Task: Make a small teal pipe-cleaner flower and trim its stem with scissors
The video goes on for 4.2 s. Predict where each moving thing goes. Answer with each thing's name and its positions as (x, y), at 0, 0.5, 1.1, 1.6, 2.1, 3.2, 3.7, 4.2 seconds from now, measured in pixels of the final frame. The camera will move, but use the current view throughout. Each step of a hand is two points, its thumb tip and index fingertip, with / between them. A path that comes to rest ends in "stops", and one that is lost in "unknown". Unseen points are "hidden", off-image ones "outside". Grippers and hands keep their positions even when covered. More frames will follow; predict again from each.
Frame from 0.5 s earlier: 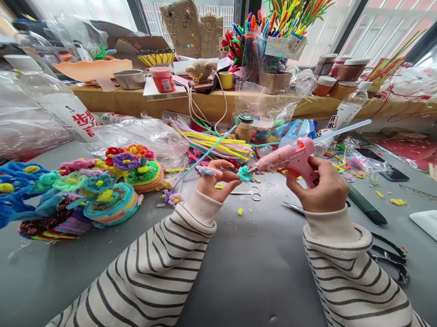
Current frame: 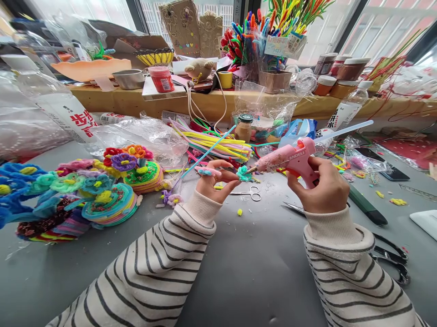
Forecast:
teal pipe-cleaner flower: (244, 174) (243, 174) (244, 173) (243, 173) (243, 172) (207, 145) (212, 147) (213, 149)
pink hot glue gun: (295, 159) (295, 158) (295, 158) (297, 158) (297, 160) hidden (291, 165) (300, 166)
left hand: (242, 183)/(230, 168) (242, 183)/(229, 168) (242, 183)/(230, 169) (241, 183)/(230, 170) (240, 182)/(231, 170) (209, 154)/(202, 149) (214, 157)/(205, 152) (214, 158)/(205, 151)

